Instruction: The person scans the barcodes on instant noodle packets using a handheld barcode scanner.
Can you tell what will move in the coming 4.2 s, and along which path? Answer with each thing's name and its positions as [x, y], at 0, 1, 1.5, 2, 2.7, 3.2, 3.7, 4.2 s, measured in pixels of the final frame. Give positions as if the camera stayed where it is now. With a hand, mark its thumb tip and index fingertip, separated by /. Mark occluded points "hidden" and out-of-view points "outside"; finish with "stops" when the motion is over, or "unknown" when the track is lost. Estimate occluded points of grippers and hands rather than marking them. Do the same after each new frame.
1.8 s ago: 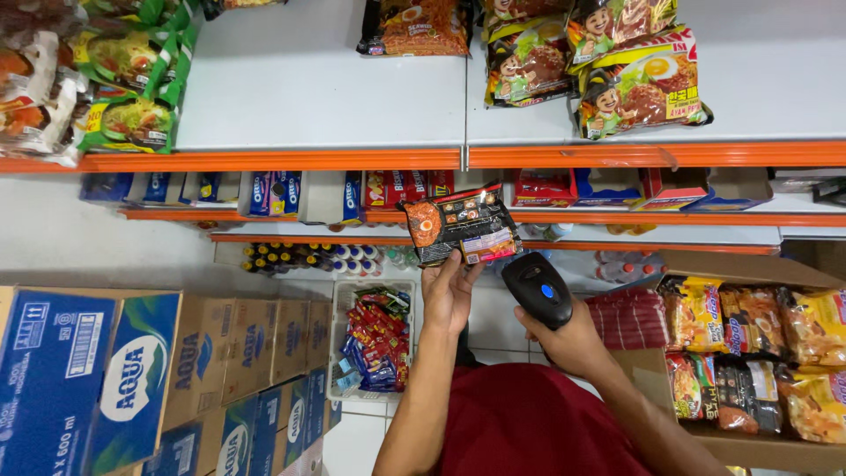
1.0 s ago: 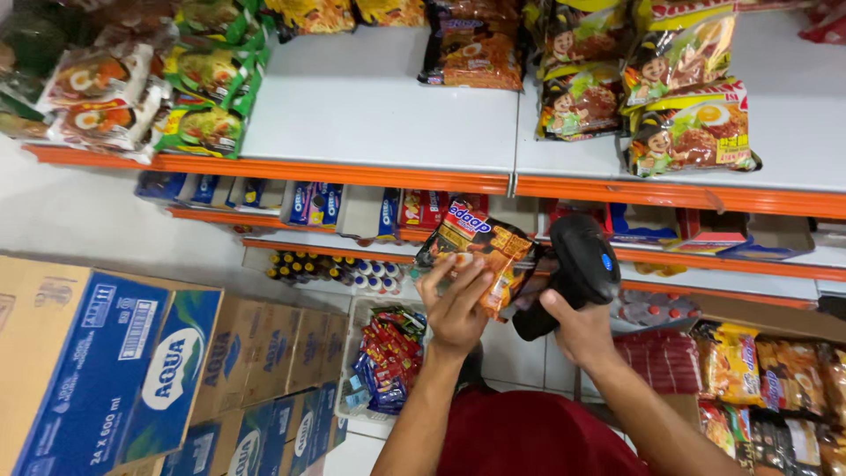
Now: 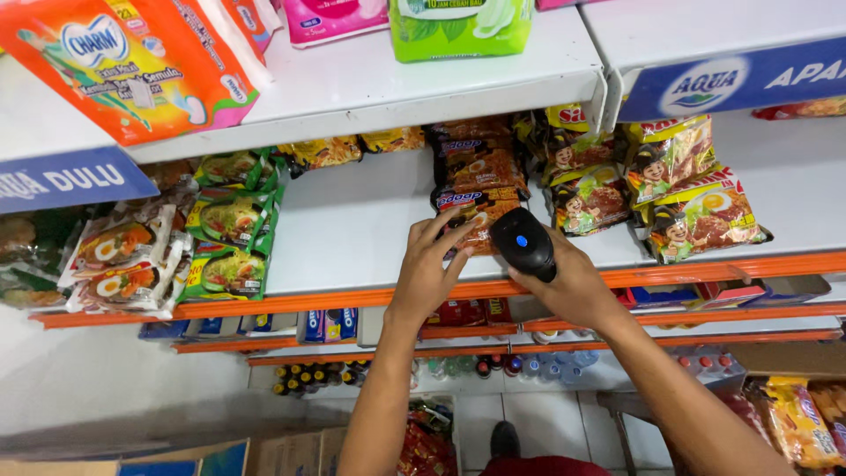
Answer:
black handheld barcode scanner: [525, 243] [535, 277] [691, 408] [779, 426] [785, 430] outside [805, 409] [730, 382]
black and orange Sedaap noodle packet: outside outside outside outside outside outside outside [781, 369]
left hand: [473, 253]/[475, 225] [444, 254]/[443, 249] [649, 397]/[655, 390] [697, 442]/[699, 427] [709, 457]/[722, 423] [729, 403]/[713, 379] [649, 358]/[666, 361] [575, 357]/[589, 353]
right hand: [513, 273]/[514, 234] [522, 308]/[532, 269] [678, 431]/[695, 413] [764, 452]/[796, 440] [784, 466]/[812, 444] [813, 441]/[814, 429] [754, 408]/[772, 400] [680, 392]/[696, 376]

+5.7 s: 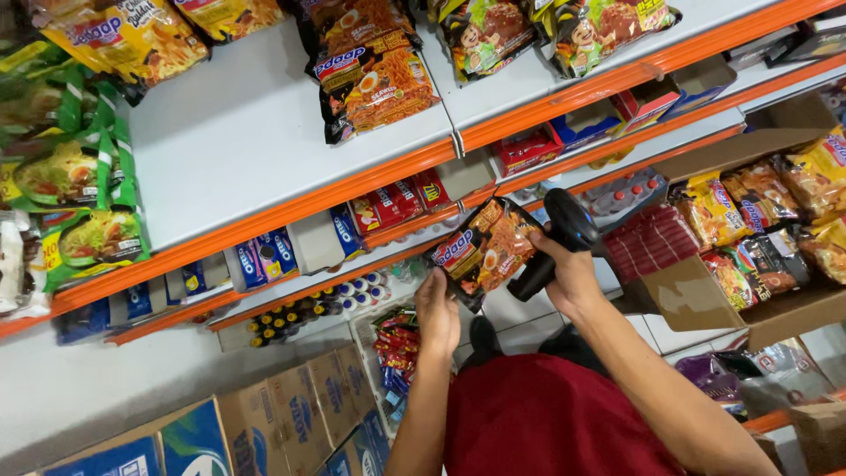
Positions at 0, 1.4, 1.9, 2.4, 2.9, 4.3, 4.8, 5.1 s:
black handheld barcode scanner: [568, 225] [555, 237] [521, 263] [532, 253] [493, 294] [441, 77] [413, 73] [410, 74]
black and orange Sedaap noodle packet: [485, 251] [465, 252] [445, 257] [425, 242] [402, 240] [382, 67] [381, 38] [371, 32]
left hand: [439, 275]/[451, 268] [458, 281]/[433, 252] [453, 281]/[438, 266] [440, 272]/[422, 258] [416, 269]/[394, 248] [385, 116]/[350, 72] [378, 69]/[353, 33] [365, 69]/[339, 40]
right hand: [534, 238]/[545, 228] [521, 270]/[528, 260] [493, 300]/[494, 265] [512, 277]/[510, 267] [475, 327]/[481, 321] [424, 115]/[437, 72] [407, 113]/[420, 48] [402, 113]/[415, 38]

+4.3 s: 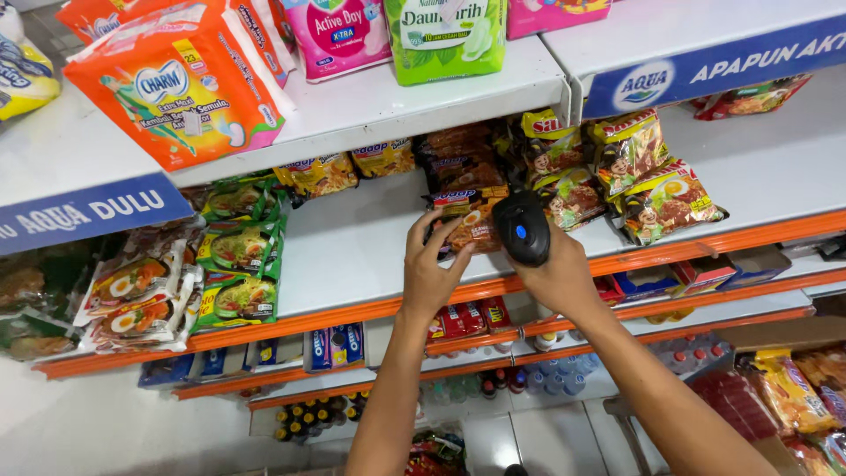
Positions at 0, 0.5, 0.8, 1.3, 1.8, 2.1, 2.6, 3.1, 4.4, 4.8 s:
black handheld barcode scanner: [522, 229] [500, 224] [501, 224] [611, 349] [742, 446] [782, 421] [795, 414] outside [831, 386] [827, 382]
black and orange Sedaap noodle packet: [472, 218] [472, 201] [467, 196] [401, 207] stops
black and orange Sedaap noodle packet: [825, 376] [825, 376] [825, 376] [825, 376] [825, 376] [825, 376] [826, 370] outside [784, 350] [774, 347]
left hand: [475, 249]/[458, 218] [472, 219]/[461, 196] [465, 218]/[453, 199] [556, 335]/[558, 332] [688, 414]/[697, 393] [699, 437]/[702, 409] [710, 426]/[709, 392] [748, 395]/[734, 366] [694, 365]/[664, 338] [652, 361]/[673, 366]
right hand: [507, 251]/[519, 225] [493, 249]/[507, 210] [491, 248]/[507, 205] [596, 371]/[606, 351] [721, 451]/[738, 447] [763, 415]/[755, 406] [777, 412]/[766, 405] outside/[840, 416] [789, 399]/[800, 382] [777, 391]/[796, 375]

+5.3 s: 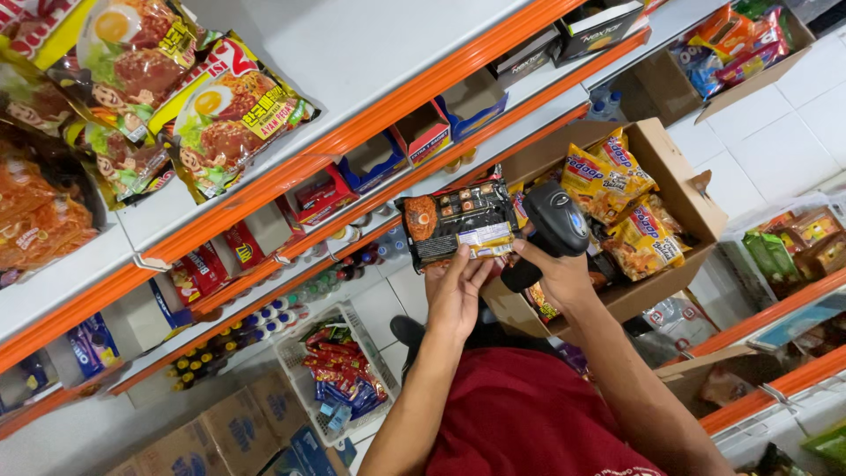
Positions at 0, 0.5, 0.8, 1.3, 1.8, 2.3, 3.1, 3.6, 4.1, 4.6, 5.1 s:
black handheld barcode scanner: [555, 222] [545, 219] [515, 252] [442, 301] [337, 292] [196, 245] [88, 214] [56, 247] [230, 268] [486, 273] [519, 246]
black and orange Sedaap noodle packet: [457, 225] [446, 224] [401, 223] [337, 263] [198, 359] [65, 343] outside outside outside stops
black and orange Sedaap noodle packet: [575, 272] [575, 272] [575, 272] [575, 272] [575, 272] [575, 272] [575, 272] [575, 272] [575, 272] [575, 272] [545, 263]
left hand: [464, 247]/[468, 240] [449, 246]/[451, 239] [416, 248]/[414, 234] [364, 282]/[364, 264] [271, 347]/[203, 351] [133, 349]/[59, 354] [55, 268]/outside [49, 246]/outside [72, 281]/[67, 270] [426, 282]/[431, 258] [439, 285]/[443, 256]
right hand: [517, 247]/[530, 224] [512, 244]/[518, 226] [501, 283]/[506, 281] [433, 336]/[442, 329] [324, 333]/[321, 295] [182, 292]/[186, 250] [84, 255]/[93, 227] [93, 281]/[42, 241] [227, 307]/[228, 277] [479, 297]/[489, 273] [517, 275]/[536, 246]

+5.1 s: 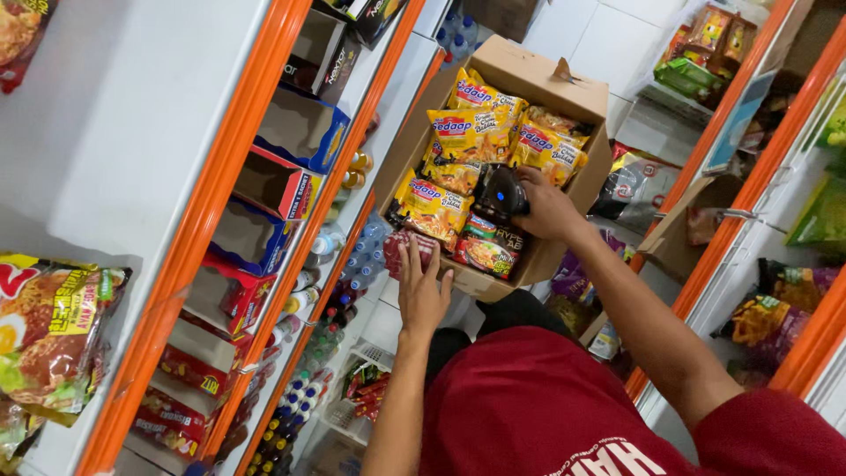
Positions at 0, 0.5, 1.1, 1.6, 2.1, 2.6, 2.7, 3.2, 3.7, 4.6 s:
black handheld barcode scanner: [500, 193] [497, 199] [499, 216] [528, 188] [490, 203] [491, 203] [486, 209] [487, 205] [487, 213] [469, 218]
black and orange Sedaap noodle packet: [536, 198] [507, 201] [493, 207] [464, 242] [449, 242] [432, 233] [437, 257] [425, 250] [417, 251] [395, 253]
left hand: [451, 272]/[438, 244] [453, 269]/[440, 241] [449, 267]/[435, 240] [457, 248]/[443, 229] [438, 270]/[445, 258] [447, 265]/[431, 243] [445, 276]/[425, 250] [404, 274]/[398, 248] [403, 272]/[397, 255] [409, 267]/[407, 263]
right hand: [514, 219]/[514, 184] [515, 229]/[520, 208] [524, 235]/[515, 217] [520, 222]/[496, 199] [482, 238]/[470, 212] [483, 211]/[482, 217] [482, 221]/[479, 223] [474, 241]/[470, 217] [468, 246]/[471, 225] [451, 263]/[446, 226]

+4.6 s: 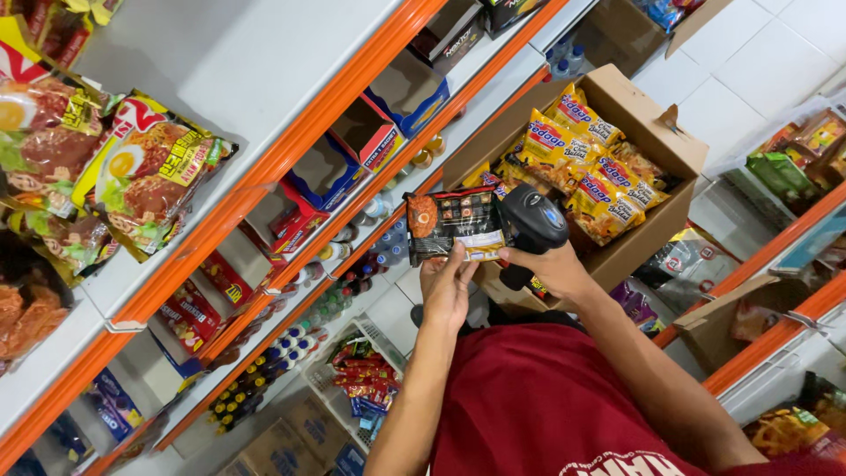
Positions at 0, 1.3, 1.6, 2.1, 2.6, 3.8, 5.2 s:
black handheld barcode scanner: [534, 219] [410, 277] [361, 352] [328, 379] [279, 354] [50, 342] [381, 327]
black and orange Sedaap noodle packet: [457, 226] [319, 319] [271, 353] [248, 376] [185, 429] outside outside
left hand: [457, 244]/[456, 241] [333, 332]/[335, 324] [288, 365]/[289, 353] [266, 385]/[267, 371] [214, 419]/[173, 430] [15, 340]/outside [350, 332]/[349, 325]
right hand: [501, 255]/[508, 219] [408, 306]/[405, 298] [365, 383]/[371, 373] [330, 408]/[338, 398] [275, 389]/[267, 359] [95, 346]/[18, 331] [377, 354]/[377, 326]

